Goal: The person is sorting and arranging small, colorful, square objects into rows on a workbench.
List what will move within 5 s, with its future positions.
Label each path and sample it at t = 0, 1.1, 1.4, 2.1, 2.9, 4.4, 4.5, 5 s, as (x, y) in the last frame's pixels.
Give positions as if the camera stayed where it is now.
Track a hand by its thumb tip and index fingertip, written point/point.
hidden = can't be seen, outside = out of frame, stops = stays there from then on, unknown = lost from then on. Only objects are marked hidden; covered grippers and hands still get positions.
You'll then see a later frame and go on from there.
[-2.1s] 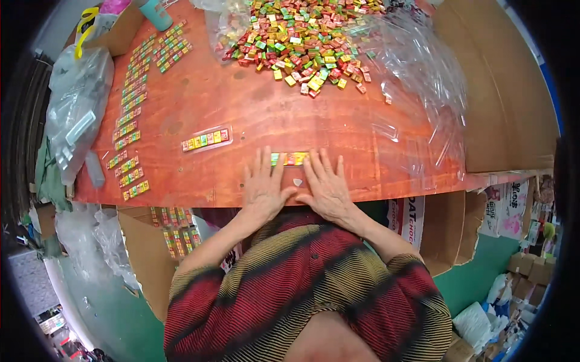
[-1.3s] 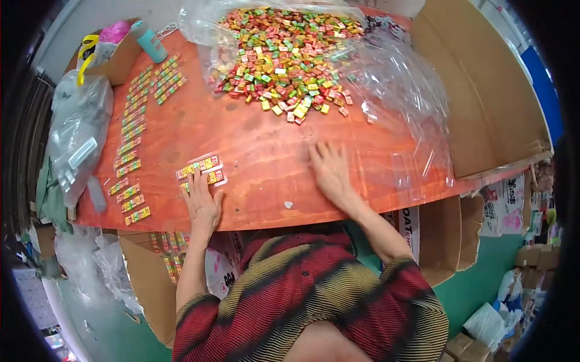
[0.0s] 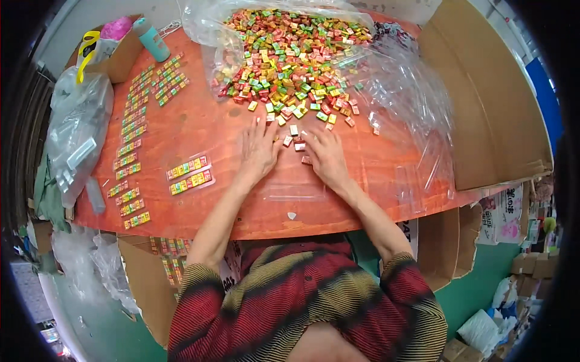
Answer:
bunch of small wrapped candies: (294, 139) (276, 145) (264, 147) (276, 154) (284, 155) (290, 156) stops
left hand: (282, 146)/(278, 124) (263, 153)/(267, 135) (263, 151)/(262, 140) (277, 162)/(274, 151) (290, 163)/(286, 144) (296, 166)/(295, 153) (296, 166)/(295, 153) (289, 163)/(289, 151)
right hand: (304, 155)/(302, 140) (296, 142)/(294, 131) (273, 156)/(273, 147) (302, 143)/(300, 138) (301, 156)/(297, 149) (328, 154)/(321, 145) (327, 157)/(323, 148) (304, 148)/(303, 137)

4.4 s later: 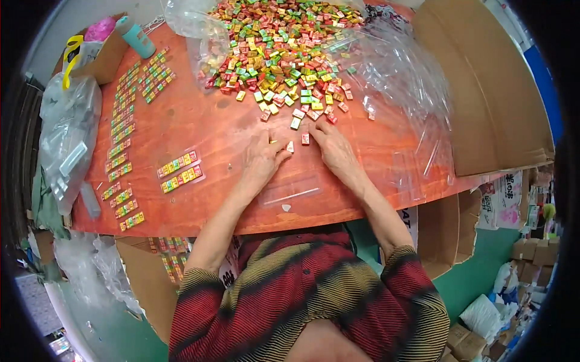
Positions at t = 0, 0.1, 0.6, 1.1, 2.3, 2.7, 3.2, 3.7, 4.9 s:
clear plastic tray: (292, 191) (292, 191) (292, 191) (292, 191) (292, 191) (292, 191) (292, 186) (286, 185) (189, 196)
bunch of small wrapped candies: (283, 146) (283, 145) (282, 146) (286, 146) (289, 150) (292, 179) (293, 187) (290, 185) (189, 196)
left hand: (289, 155)/(287, 142) (289, 155)/(287, 142) (281, 153)/(281, 140) (281, 155)/(280, 143) (283, 155)/(285, 142) (287, 187)/(283, 169) (293, 208)/(280, 185) (298, 211)/(283, 179) (289, 199)/(285, 171)
right hand: (322, 142)/(314, 132) (320, 144)/(316, 136) (296, 137)/(294, 126) (317, 139)/(315, 128) (301, 159)/(295, 146) (306, 183)/(300, 169) (305, 216)/(311, 182) (297, 219)/(307, 182) (340, 183)/(343, 165)

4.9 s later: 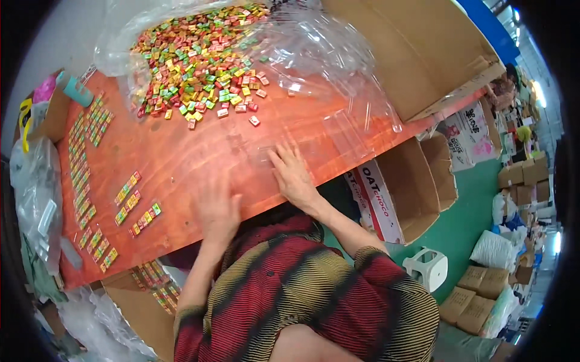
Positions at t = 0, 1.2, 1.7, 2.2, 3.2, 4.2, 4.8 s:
clear plastic tray: (276, 154) (209, 192) stops
bunch of small wrapped candies: hidden hidden (192, 123) (189, 143) (195, 143) (218, 133) (216, 148)
left hand: (237, 198)/(224, 173) (216, 194)/(208, 183) (205, 138)/(198, 126) (198, 154)/(189, 147) (205, 150)/(191, 139) (214, 137)/(213, 126) (214, 156)/(209, 145)
right hand: (283, 168)/(280, 149) (255, 181)/(250, 160) (208, 122)/(202, 116) (190, 123)/(185, 116) (209, 124)/(207, 117) (227, 131)/(230, 124) (229, 146)/(232, 136)

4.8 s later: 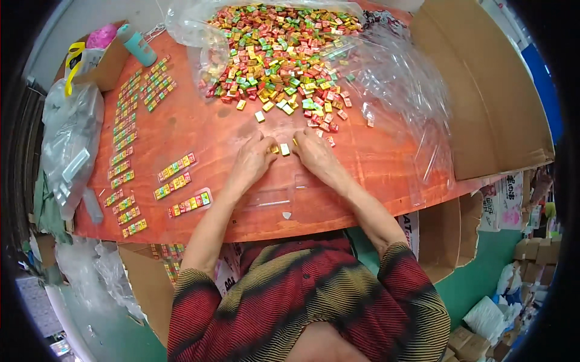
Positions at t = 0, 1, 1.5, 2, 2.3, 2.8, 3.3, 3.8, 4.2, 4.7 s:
bunch of small wrapped candies: (281, 149) (258, 153) (274, 153) (292, 150) (294, 148) (294, 148) (297, 147) (294, 148) (293, 148) (287, 149)
left hand: (277, 157)/(275, 146) (264, 164)/(259, 149) (280, 165)/(271, 146) (295, 162)/(294, 141) (296, 158)/(295, 143) (294, 159)/(293, 142) (293, 158)/(291, 142) (295, 158)/(292, 143) (292, 158)/(290, 142) (287, 160)/(285, 144)
right hand: (294, 152)/(300, 142) (268, 157)/(267, 151) (288, 157)/(285, 143) (318, 142)/(319, 137) (326, 150)/(325, 139) (323, 143)/(327, 129) (325, 152)/(330, 137) (326, 148)/(328, 136) (334, 150)/(336, 133) (302, 152)/(301, 135)

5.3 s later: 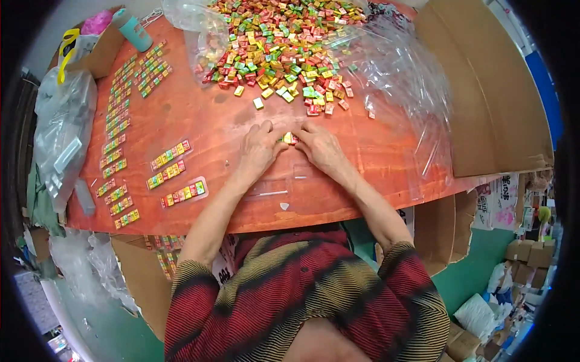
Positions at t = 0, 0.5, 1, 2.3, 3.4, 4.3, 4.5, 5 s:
bunch of small wrapped candies: (288, 138) (287, 140) (256, 183) (266, 187) stops
bunch of small wrapped candies: hidden hidden hidden hidden (258, 134) (279, 132) stops
left hand: (286, 151)/(289, 129) (284, 149)/(286, 133) (253, 191)/(252, 173) (270, 145)/(263, 121) (264, 139)/(259, 130) (279, 140)/(277, 127) stops
right hand: (300, 149)/(296, 134) (298, 146)/(293, 132) (275, 188)/(272, 171) (327, 128)/(325, 115) (269, 130)/(269, 123) (293, 139)/(290, 134) (304, 136)/(307, 132) (306, 128)/(305, 122)

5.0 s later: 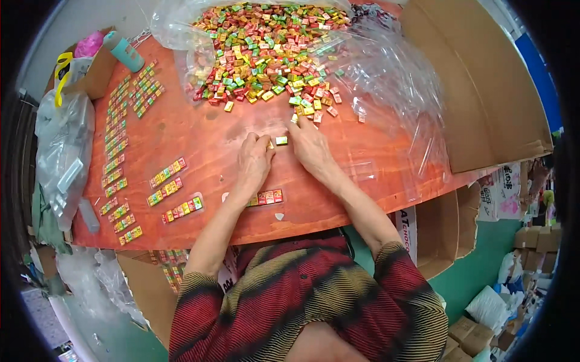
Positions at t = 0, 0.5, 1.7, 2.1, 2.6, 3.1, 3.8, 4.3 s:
bunch of small wrapped candies: (275, 143) (275, 146) (288, 147) (269, 153) (273, 149) stops
left hand: (274, 153)/(271, 139) (279, 157)/(273, 141) (289, 156)/(294, 137) (270, 161)/(269, 146) stops
right hand: (297, 137)/(295, 131) (292, 149)/(286, 141) (305, 146)/(303, 135) (286, 154)/(281, 145) (314, 129)/(306, 122) (293, 144)/(290, 138) (310, 141)/(311, 131) (299, 152)/(295, 141)

